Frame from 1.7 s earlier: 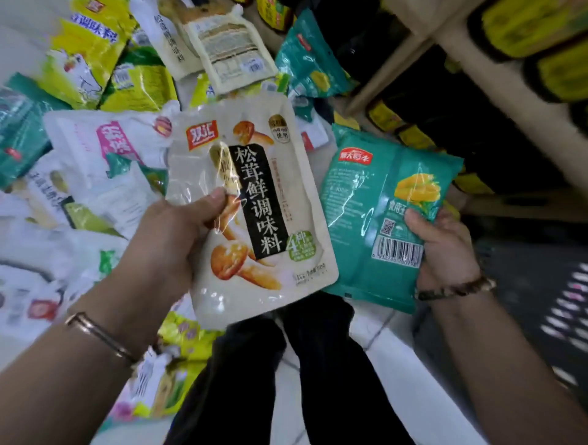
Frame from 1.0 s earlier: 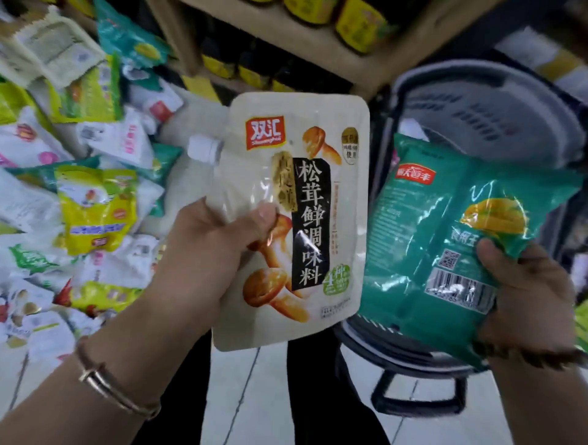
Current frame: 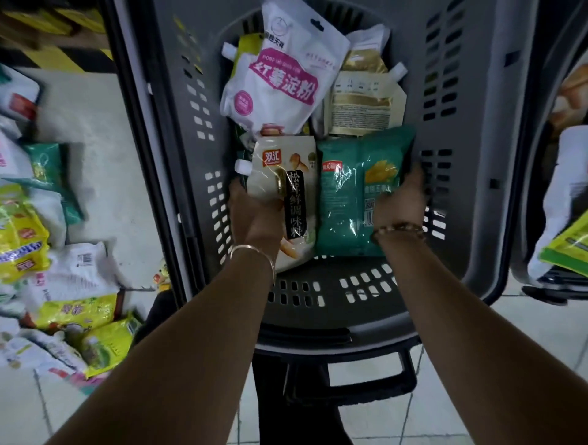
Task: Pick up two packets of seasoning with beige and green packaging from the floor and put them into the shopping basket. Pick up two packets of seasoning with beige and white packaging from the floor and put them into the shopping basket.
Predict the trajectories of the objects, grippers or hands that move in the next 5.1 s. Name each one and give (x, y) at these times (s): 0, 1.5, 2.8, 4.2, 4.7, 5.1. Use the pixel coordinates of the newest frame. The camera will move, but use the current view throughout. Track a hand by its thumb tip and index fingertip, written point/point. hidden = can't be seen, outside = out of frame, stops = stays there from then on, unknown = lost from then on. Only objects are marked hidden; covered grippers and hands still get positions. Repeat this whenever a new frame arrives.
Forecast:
beige mushroom seasoning pouch with black label: (283, 197) (276, 142) stops
green corn starch packet: (360, 193) (376, 145) stops
beige and white mushroom seasoning pouch: hidden outside (52, 383) outside (34, 364) (22, 367)
left hand: (274, 197)/(249, 174) outside (66, 386)/(60, 380) (42, 362)/(36, 371) (63, 353)/(63, 354) (50, 358)/(47, 359)
right hand: (384, 194)/(407, 158) (65, 305)/(35, 219) (66, 353)/(83, 337) outside (73, 298)/(78, 257) (74, 271)/(74, 265)

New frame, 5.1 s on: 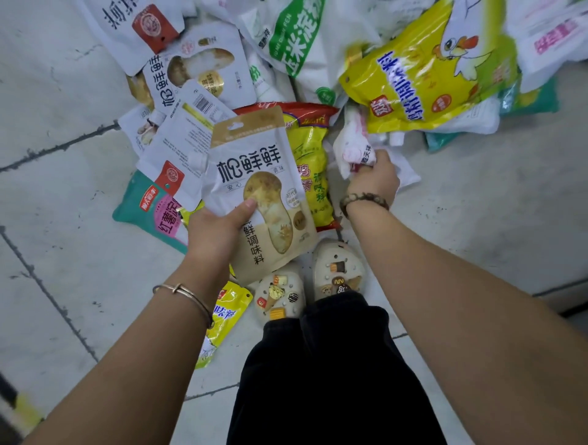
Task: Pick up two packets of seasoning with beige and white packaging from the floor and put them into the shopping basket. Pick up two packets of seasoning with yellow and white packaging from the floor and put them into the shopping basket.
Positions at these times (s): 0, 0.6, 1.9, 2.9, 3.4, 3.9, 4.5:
beige and white mushroom seasoning pouch: (259, 193) (403, 369) outside outside outside outside hidden
white and pink starch packet: (367, 151) (559, 302) outside outside outside outside hidden
left hand: (250, 200)/(246, 197) (314, 317)/(328, 303) outside outside outside outside unknown
right hand: (370, 169)/(368, 158) outside/(555, 271) outside outside outside outside unknown

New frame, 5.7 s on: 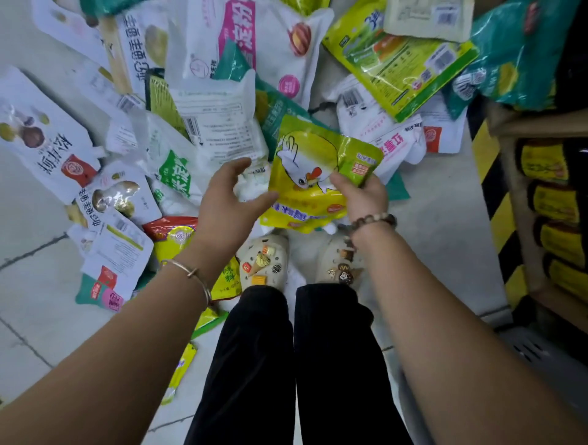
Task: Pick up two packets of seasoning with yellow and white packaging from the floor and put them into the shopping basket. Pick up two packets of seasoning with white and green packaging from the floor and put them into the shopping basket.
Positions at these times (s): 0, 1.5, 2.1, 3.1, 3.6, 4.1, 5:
yellow chicken seasoning spout pouch: (317, 174) (309, 200) (428, 329) outside (574, 429) (587, 429) outside
white and pink starch packet: (381, 130) (395, 171) (568, 384) outside outside outside outside
left hand: (279, 193)/(251, 159) (325, 181)/(316, 177) (469, 321)/(459, 304) outside (586, 440)/(587, 430) outside outside
right hand: (332, 172)/(341, 168) (418, 150)/(421, 161) outside outside outside outside outside

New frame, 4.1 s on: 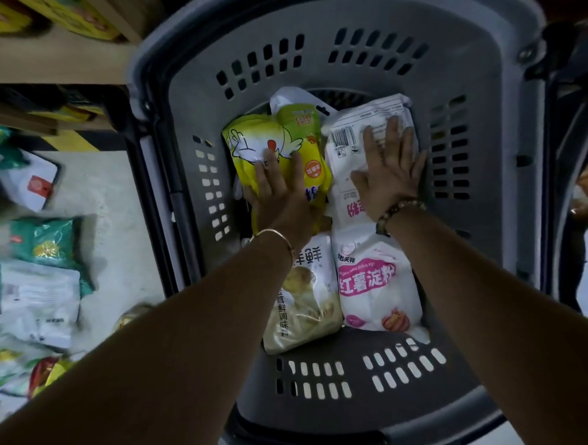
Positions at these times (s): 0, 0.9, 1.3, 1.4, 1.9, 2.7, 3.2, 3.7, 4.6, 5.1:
white and green corn starch packet: (39, 295) (39, 295) (39, 295) (39, 295) (39, 295) (32, 297) outside outside outside outside
green corn starch packet: (48, 244) (48, 244) (48, 244) (48, 244) (48, 244) (48, 244) (48, 244) (48, 244) (43, 247) outside
left hand: (324, 193)/(293, 150) (220, 204)/(197, 142) outside outside outside (5, 335)/(5, 326) outside outside outside outside
right hand: (353, 173)/(370, 124) (289, 161)/(306, 102) outside outside outside (41, 287)/(45, 282) outside outside (30, 242)/(49, 240) outside

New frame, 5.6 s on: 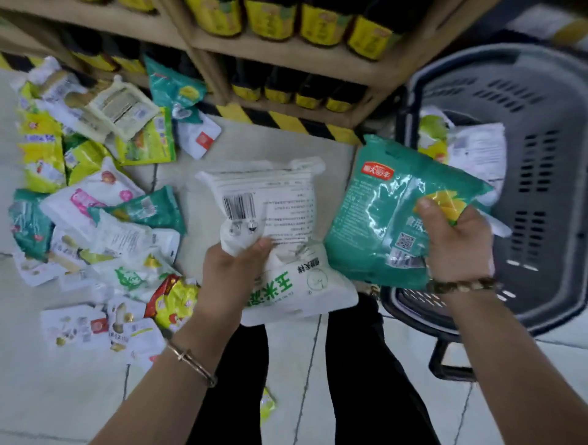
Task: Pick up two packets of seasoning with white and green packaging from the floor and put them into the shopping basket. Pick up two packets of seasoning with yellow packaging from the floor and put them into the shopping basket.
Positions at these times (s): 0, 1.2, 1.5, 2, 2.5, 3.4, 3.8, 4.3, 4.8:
white and green corn starch packet: (276, 240) (419, 241) (435, 237) (409, 233) (457, 245) stops
green corn starch packet: (400, 216) (479, 245) (495, 243) (469, 241) (460, 257) stops
yellow chicken seasoning spout pouch: (266, 404) (266, 404) (266, 404) (266, 404) (266, 404) (266, 404) (266, 404) (251, 379) (247, 383)
left hand: (266, 240)/(271, 233) (421, 243)/(414, 236) (441, 254)/(432, 210) (411, 260)/(424, 214) (441, 251)/(436, 208) (199, 399)/(177, 399) (238, 404)/(221, 406) (252, 390)/(227, 399) (238, 396)/(241, 402)
right hand: (420, 200)/(423, 212) (487, 232)/(491, 235) (504, 236)/(519, 218) (439, 264)/(476, 221) (467, 242)/(481, 204) (199, 349)/(187, 325) (209, 348)/(205, 331) (212, 337)/(214, 314) (206, 337)/(207, 331)

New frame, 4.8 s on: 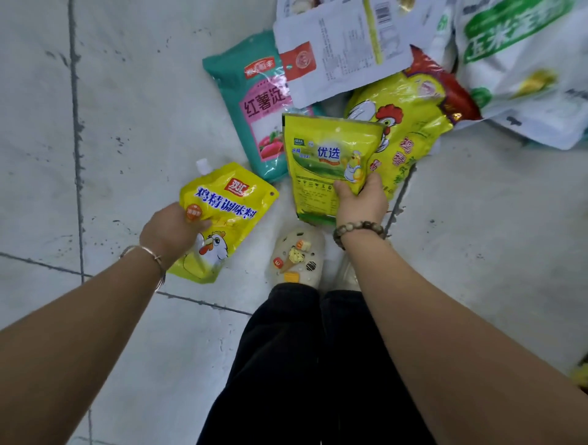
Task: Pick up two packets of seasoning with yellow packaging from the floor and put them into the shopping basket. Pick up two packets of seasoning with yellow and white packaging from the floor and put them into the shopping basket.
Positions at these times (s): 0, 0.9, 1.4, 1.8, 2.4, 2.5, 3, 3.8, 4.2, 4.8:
yellow chicken seasoning spout pouch: (219, 220) outside outside outside outside outside outside outside outside hidden
yellow seasoning packet with green trim: (329, 167) outside outside outside outside outside outside outside outside outside
left hand: (210, 219)/(196, 221) outside/(587, 421) outside outside outside outside outside outside outside outside
right hand: (338, 179)/(353, 185) outside outside outside outside outside outside outside outside outside

